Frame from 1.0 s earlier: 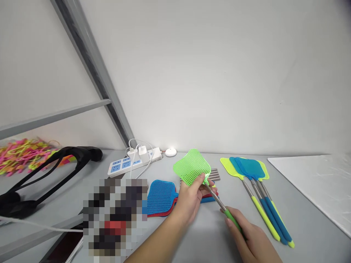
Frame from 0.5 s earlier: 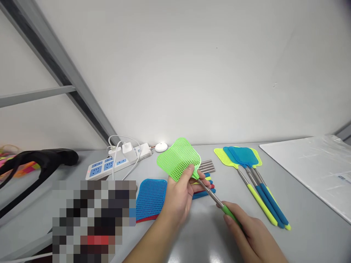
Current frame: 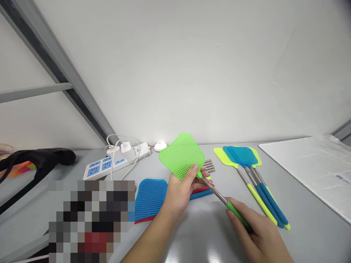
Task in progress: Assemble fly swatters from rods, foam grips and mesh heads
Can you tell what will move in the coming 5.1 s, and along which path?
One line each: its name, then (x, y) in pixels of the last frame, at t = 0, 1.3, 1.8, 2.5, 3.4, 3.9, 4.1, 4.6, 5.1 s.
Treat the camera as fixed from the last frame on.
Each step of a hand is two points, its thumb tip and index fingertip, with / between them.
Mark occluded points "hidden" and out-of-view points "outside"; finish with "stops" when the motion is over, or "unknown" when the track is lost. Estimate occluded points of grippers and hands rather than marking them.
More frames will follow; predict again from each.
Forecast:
green mesh swatter head: (182, 156) (182, 158) (185, 157) (181, 156) (106, 156) (93, 200) (129, 167) (114, 188) (61, 192)
telescopic rod with green grip: (227, 204) (228, 190) (231, 191) (231, 189) (217, 175) (215, 195) (228, 185) (229, 192) (213, 176)
left hand: (197, 165)/(202, 168) (211, 179)/(214, 169) (196, 163)/(206, 164) (209, 170)/(215, 173) (145, 158)/(158, 165) (222, 185)/(215, 204) (239, 174)/(234, 192) (214, 175)/(218, 200) (164, 164)/(171, 187)
right hand: (230, 218)/(222, 203) (230, 205)/(226, 190) (229, 195)/(223, 199) (233, 191)/(232, 203) (245, 184)/(242, 184) (238, 197)/(233, 189) (243, 191)/(243, 193) (239, 197)/(248, 201) (246, 179)/(254, 180)

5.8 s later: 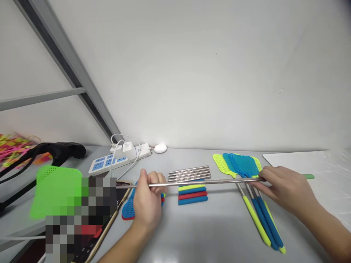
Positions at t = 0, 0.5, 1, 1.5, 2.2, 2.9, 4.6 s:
green mesh swatter head: (58, 192) (71, 197) (61, 187) (59, 182) (22, 173) (13, 172) (83, 181)
telescopic rod with green grip: (203, 183) (221, 188) (216, 180) (217, 180) (188, 185) (174, 177) (212, 180)
left hand: (144, 168)/(149, 192) (155, 172)/(162, 199) (133, 163)/(142, 188) (120, 163)/(129, 183) (166, 171)/(165, 197) (148, 164)/(149, 185) (129, 164)/(143, 184)
right hand: (252, 181)/(265, 184) (245, 192)/(245, 184) (255, 183)/(263, 183) (251, 183)/(259, 182) (237, 192)/(243, 194) (242, 184)/(248, 182) (259, 178)/(270, 185)

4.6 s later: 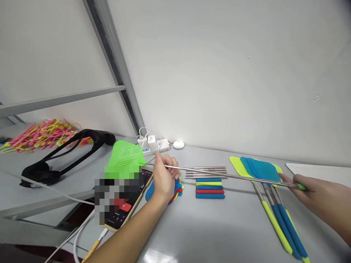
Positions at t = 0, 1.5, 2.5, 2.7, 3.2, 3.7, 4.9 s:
green mesh swatter head: (125, 161) (180, 173) (251, 154) (247, 159) (256, 165) (251, 164) (249, 166)
telescopic rod with green grip: (233, 177) (256, 192) (289, 196) (280, 198) (276, 205) (276, 208) (271, 209)
left hand: (161, 152)/(170, 171) (195, 176)/(197, 201) (224, 195)/(212, 207) (228, 204)/(214, 213) (229, 217)/(215, 221) (228, 215)/(213, 221) (214, 192)/(212, 194)
right hand: (282, 184)/(295, 193) (267, 195)/(278, 205) (279, 184)/(294, 207) (272, 187)/(283, 207) (268, 193)/(284, 214) (267, 195)/(281, 213) (261, 191)/(277, 205)

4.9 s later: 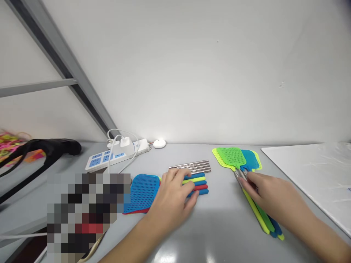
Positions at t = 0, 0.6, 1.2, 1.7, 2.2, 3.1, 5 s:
blue foam grip: (197, 193) (208, 213) (219, 225) (206, 202) (200, 211) (205, 215) hidden
telescopic steel rod: (189, 164) (183, 167) (181, 166) hidden hidden (245, 192) (193, 223)
left hand: (195, 191)/(194, 194) (207, 218)/(201, 211) (224, 236)/(210, 225) (211, 215)/(203, 212) (212, 215)/(200, 220) (213, 220)/(206, 222) unknown
right hand: (240, 180)/(255, 191) (196, 163)/(201, 167) (185, 165)/(188, 166) unknown

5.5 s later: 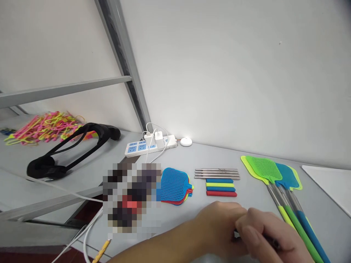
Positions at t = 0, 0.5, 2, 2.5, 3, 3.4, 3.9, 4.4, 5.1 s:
telescopic steel rod: (258, 237) (237, 240) (239, 226) (270, 221) (309, 216) (250, 218) (246, 206) (250, 206) (219, 184)
blue mesh swatter head: (174, 184) (174, 184) (180, 194) (215, 245) (255, 202) (225, 186) (213, 175) (216, 178) (188, 154)
left hand: (251, 250)/(244, 241) (249, 240)/(260, 231) (193, 192)/(191, 188) (237, 244)/(230, 234) (250, 254)/(258, 212) (236, 195)/(240, 209) (224, 184)/(235, 189) (233, 192)/(241, 209) (201, 161)/(202, 164)

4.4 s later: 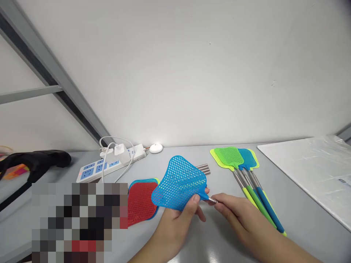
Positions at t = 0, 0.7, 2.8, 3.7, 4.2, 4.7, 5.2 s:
blue foam grip: hidden (216, 206) (241, 227) (259, 214) (269, 207) (261, 199) (279, 174)
telescopic steel rod: (215, 202) (186, 188) (194, 187) (178, 186) (170, 191) (160, 199) (154, 177)
blue mesh swatter head: (180, 183) (145, 167) (124, 146) (68, 141) (12, 167) outside hidden
left hand: (197, 194)/(207, 208) (160, 170)/(165, 173) (165, 162)/(175, 168) (132, 156)/(142, 163) (196, 185)/(200, 204) (195, 185)/(187, 209) (147, 164)/(146, 188)
right hand: (216, 204)/(210, 213) (214, 213)/(204, 207) (217, 208)/(230, 236) (216, 211)/(230, 224) (222, 204)/(234, 212) (219, 204)/(227, 206) (240, 177)/(247, 182)

